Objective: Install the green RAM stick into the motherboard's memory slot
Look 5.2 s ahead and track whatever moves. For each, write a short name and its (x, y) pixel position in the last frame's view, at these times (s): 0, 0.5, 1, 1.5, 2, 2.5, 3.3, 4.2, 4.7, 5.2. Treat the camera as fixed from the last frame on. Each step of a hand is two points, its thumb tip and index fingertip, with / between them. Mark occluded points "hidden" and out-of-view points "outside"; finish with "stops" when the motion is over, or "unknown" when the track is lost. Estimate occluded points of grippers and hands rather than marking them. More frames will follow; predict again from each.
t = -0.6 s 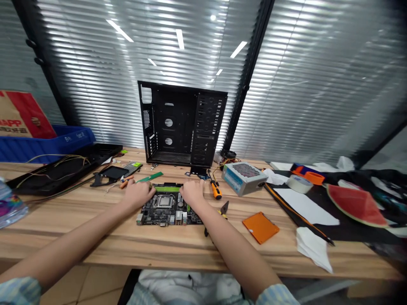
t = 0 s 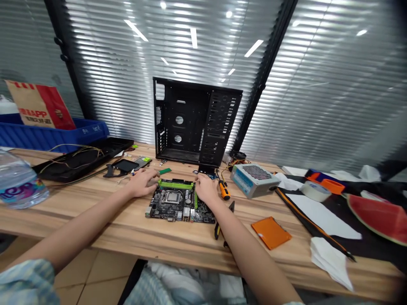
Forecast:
left hand: (156, 185)/(160, 179) (158, 184)/(160, 181) (160, 179)/(161, 181) (162, 179)/(157, 185) (161, 179)/(158, 185) (160, 180)/(157, 185) (161, 180)/(160, 185) stops
right hand: (199, 181)/(195, 181) (197, 182)/(193, 183) (195, 183)/(193, 184) (194, 183)/(194, 187) stops

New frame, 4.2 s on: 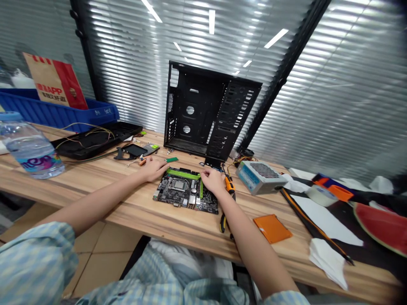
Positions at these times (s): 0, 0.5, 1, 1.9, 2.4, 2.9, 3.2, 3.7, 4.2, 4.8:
right hand: (202, 173)/(200, 177) (201, 173)/(200, 179) (202, 174)/(200, 179) (202, 174)/(201, 180) (203, 174)/(201, 180) (203, 173)/(201, 179) (202, 174)/(201, 179) (203, 170)/(201, 175) (205, 174)/(205, 176) (213, 181)/(202, 175)

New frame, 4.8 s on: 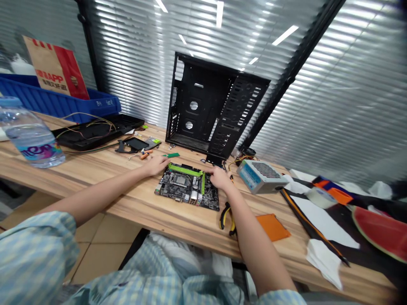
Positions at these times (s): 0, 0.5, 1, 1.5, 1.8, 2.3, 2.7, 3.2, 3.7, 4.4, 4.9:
green RAM stick: (170, 155) (170, 155) (170, 155) (170, 155) (170, 155) (169, 156) (166, 152) (165, 154) (179, 153) (190, 157) (186, 163)
left hand: (171, 160)/(168, 165) (171, 160)/(168, 166) (171, 160)/(168, 165) (171, 160)/(168, 164) (171, 159)/(167, 164) (161, 159)/(158, 159) (155, 154)/(158, 156) (161, 153)/(162, 152) (171, 152)/(171, 151) (182, 169)/(183, 153) (177, 162)/(179, 157)
right hand: (214, 178)/(203, 172) (213, 172)/(202, 167) (211, 173)/(202, 173) (210, 173)/(202, 175) (210, 173)/(202, 175) (209, 173)/(202, 174) (209, 173)/(202, 174) (209, 173)/(202, 174) (203, 172)/(194, 166) (189, 169)/(189, 163) (197, 170)/(191, 172)

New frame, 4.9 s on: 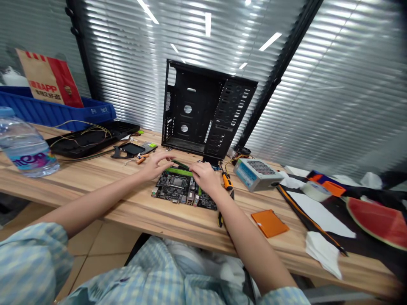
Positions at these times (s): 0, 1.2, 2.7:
left hand: (173, 164)/(175, 159) (172, 162)/(169, 162) (169, 164)/(168, 165)

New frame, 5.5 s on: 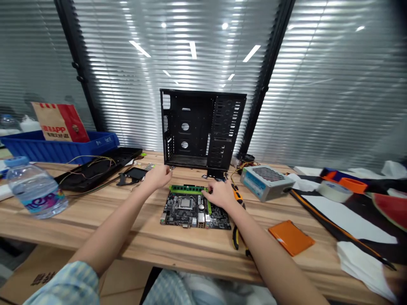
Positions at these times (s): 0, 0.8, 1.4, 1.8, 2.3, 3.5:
left hand: (173, 172)/(169, 176) (178, 180)/(168, 189) stops

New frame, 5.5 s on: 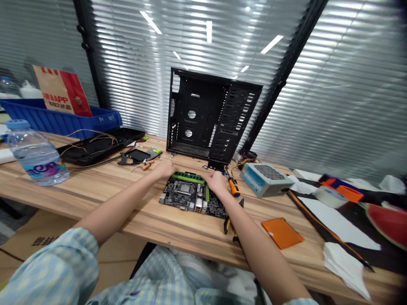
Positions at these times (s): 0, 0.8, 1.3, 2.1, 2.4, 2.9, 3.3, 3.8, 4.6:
right hand: (203, 175)/(207, 184) (207, 174)/(207, 180) (202, 176)/(202, 177) (201, 175)/(202, 178) (201, 176)/(201, 178) (205, 172)/(205, 174) (208, 182)/(211, 178) (207, 186)/(209, 179) (216, 177)/(210, 176)

